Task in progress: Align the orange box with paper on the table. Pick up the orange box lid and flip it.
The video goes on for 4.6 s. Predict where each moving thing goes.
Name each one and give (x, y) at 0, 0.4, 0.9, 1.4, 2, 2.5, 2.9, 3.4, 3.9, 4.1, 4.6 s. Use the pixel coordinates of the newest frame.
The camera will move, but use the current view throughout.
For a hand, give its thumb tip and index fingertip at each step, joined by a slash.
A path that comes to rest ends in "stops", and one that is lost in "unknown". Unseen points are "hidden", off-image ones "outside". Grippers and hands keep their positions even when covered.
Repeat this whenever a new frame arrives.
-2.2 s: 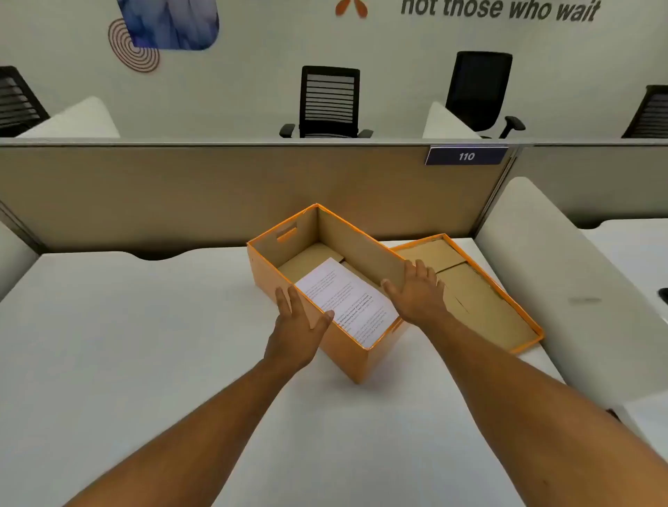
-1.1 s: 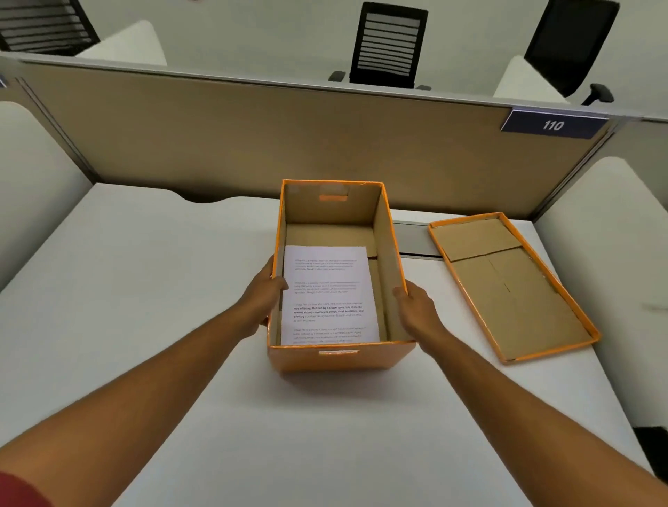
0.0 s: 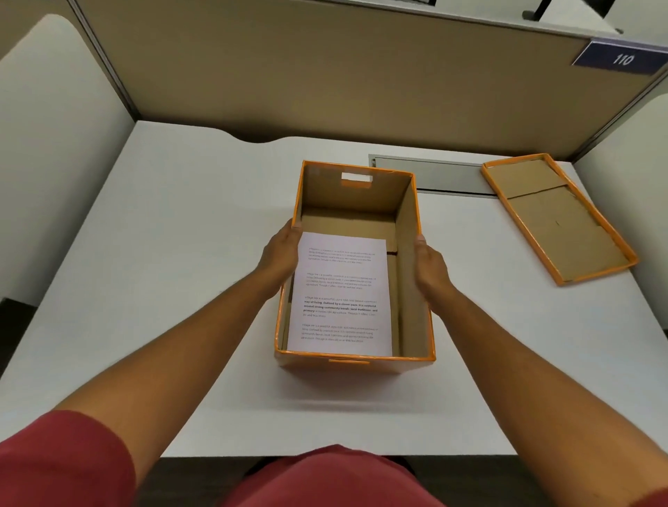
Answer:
orange cardboard box with paper: (355, 267) (341, 280) (341, 279) (339, 286) (333, 280) stops
orange box lid: (556, 217) (556, 217) (556, 217) (556, 217) (556, 217) (556, 217) (556, 217) (522, 258) (505, 281) (514, 281) (503, 257)
left hand: (301, 222)/(302, 223) (281, 239)/(283, 239) (280, 240)/(278, 235) (280, 249)/(278, 243) (364, 246)/(350, 218) (527, 260)/(506, 241) (531, 270)/(508, 255) (517, 251)/(499, 233) (488, 278)/(488, 257) (494, 283)/(487, 270) (585, 220)/(544, 205)
right hand: (420, 234)/(404, 253) (406, 252)/(394, 277) (404, 250)/(395, 279) (406, 260)/(391, 286) (419, 251)/(412, 251) (536, 268)/(545, 256) (530, 295)/(538, 273) (572, 266)/(581, 253) (565, 288)/(580, 275) (596, 265)/(590, 265) (601, 231)/(570, 233)

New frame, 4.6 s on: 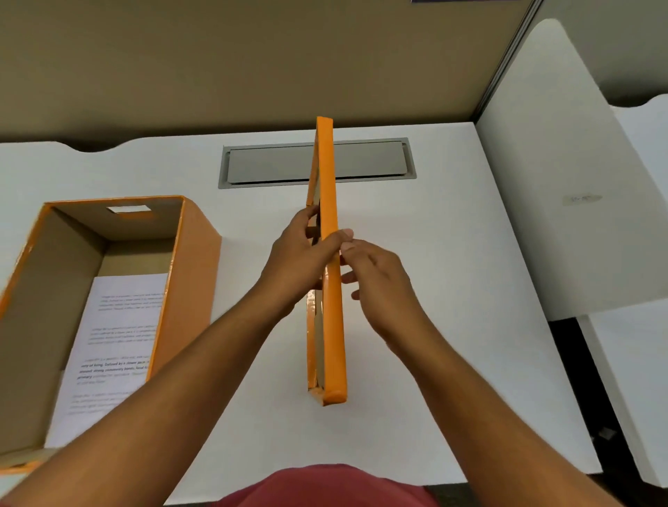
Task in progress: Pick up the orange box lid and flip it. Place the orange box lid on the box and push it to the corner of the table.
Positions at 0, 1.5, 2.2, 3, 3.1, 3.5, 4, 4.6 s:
orange box lid: (327, 261) (209, 279) (113, 314) (128, 320) (129, 320) (149, 313) (163, 323) (177, 321)
left hand: (345, 220)/(321, 201) (76, 237)/(81, 226) outside outside/(2, 292) outside/(2, 293) (16, 251)/(9, 225) (50, 213)/(53, 196) (45, 191)/(68, 201)
right hand: (348, 237)/(334, 238) (259, 266)/(282, 263) (98, 320)/(144, 302) (126, 315)/(160, 306) (127, 315)/(160, 306) (146, 266)/(179, 233) (147, 216)/(172, 192) (173, 187)/(192, 201)

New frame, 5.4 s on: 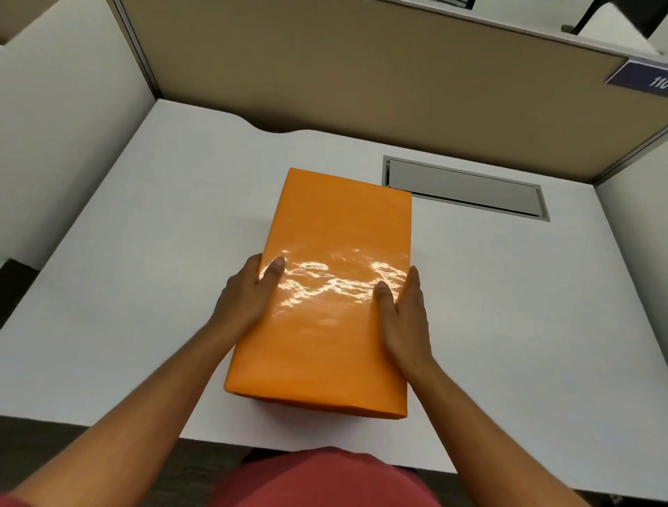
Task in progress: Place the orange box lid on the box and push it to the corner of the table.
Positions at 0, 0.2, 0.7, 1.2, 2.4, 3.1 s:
orange cardboard box with paper: hidden hidden (330, 417) (260, 352) (124, 200) (124, 183)
orange box lid: (332, 291) (332, 310) (340, 295) (283, 241) (148, 124) (138, 98)
left hand: (277, 258)/(269, 260) (263, 295)/(232, 284) (278, 297)/(253, 288) (225, 252)/(203, 245) (99, 125)/(100, 135) (142, 132)/(137, 112)
right hand: (382, 283)/(413, 265) (382, 323)/(412, 293) (380, 344)/(417, 310) (301, 290)/(359, 256) (153, 151)/(212, 140) (142, 142)/(177, 124)

